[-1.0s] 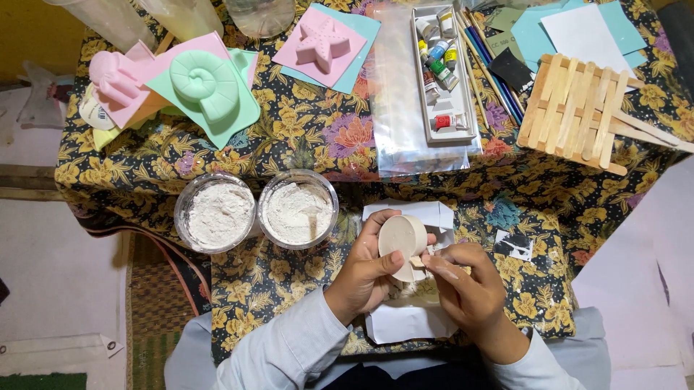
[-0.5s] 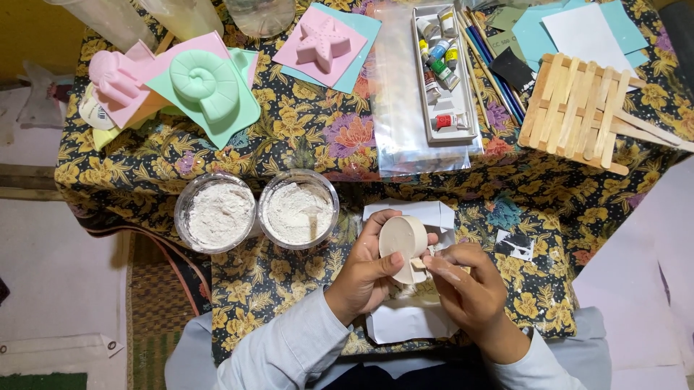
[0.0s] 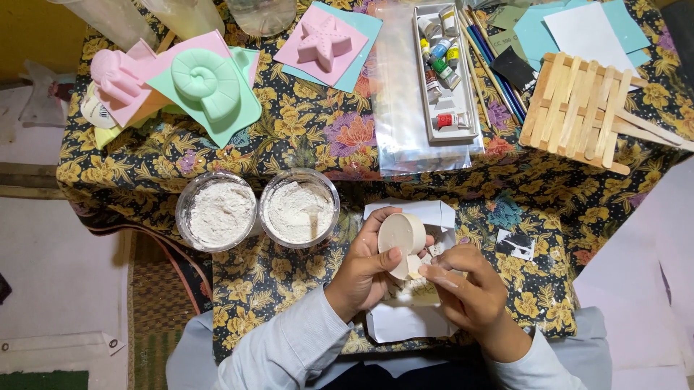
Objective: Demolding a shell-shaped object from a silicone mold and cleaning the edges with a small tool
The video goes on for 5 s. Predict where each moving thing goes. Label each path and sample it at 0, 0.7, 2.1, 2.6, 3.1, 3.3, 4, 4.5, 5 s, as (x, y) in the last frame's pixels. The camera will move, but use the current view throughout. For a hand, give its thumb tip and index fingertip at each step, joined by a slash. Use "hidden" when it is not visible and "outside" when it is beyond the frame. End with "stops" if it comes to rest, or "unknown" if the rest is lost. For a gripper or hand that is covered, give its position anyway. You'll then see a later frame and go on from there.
beige spiral shell plaster cast: (401, 242) (398, 240) (413, 261) (403, 245) (402, 254) (405, 257) (406, 262) (396, 248) (390, 244)
small wooden scraping stick: (419, 273) (419, 274) (440, 250) (461, 249) (441, 272) (424, 277) (432, 265) (463, 244) (465, 250)
left hand: (401, 256)/(398, 210) (397, 250)/(395, 206) (409, 274)/(422, 226) (394, 257)/(403, 213) (398, 250)/(404, 221) (403, 257)/(404, 229) (411, 267)/(412, 237) (387, 242)/(405, 219) (380, 242)/(416, 221)
right hand: (427, 276)/(424, 270) (425, 273)/(420, 269) (451, 254)/(450, 246) (462, 249)/(470, 243) (445, 266)/(446, 266) (431, 272)/(427, 273) (439, 264)/(438, 263) (465, 247)/(470, 243) (465, 250)/(460, 246)

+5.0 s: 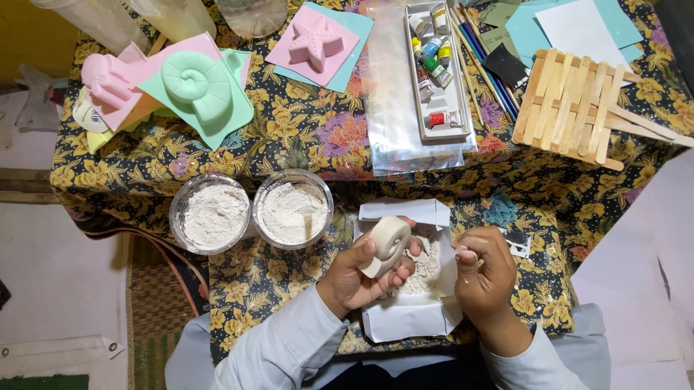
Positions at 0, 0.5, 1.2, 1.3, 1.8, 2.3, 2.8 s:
beige spiral shell plaster cast: (385, 245) (375, 245) (391, 239) (402, 242) (403, 240) (400, 230) (401, 235)
small wooden scraping stick: (460, 249) (459, 248) (445, 232) (452, 228) (468, 231) (457, 225) (431, 227)
left hand: (374, 243)/(411, 221) (352, 227)/(408, 229) (392, 241)/(399, 212) (402, 254)/(400, 209) (396, 242)/(402, 210) (400, 245)/(395, 206) (400, 252)/(394, 208)
right hand: (460, 249)/(455, 245) (429, 264)/(454, 253) (453, 235)/(456, 226) (460, 235)/(464, 220) (466, 238)/(459, 222) (456, 234)/(457, 215) (444, 233)/(440, 220)

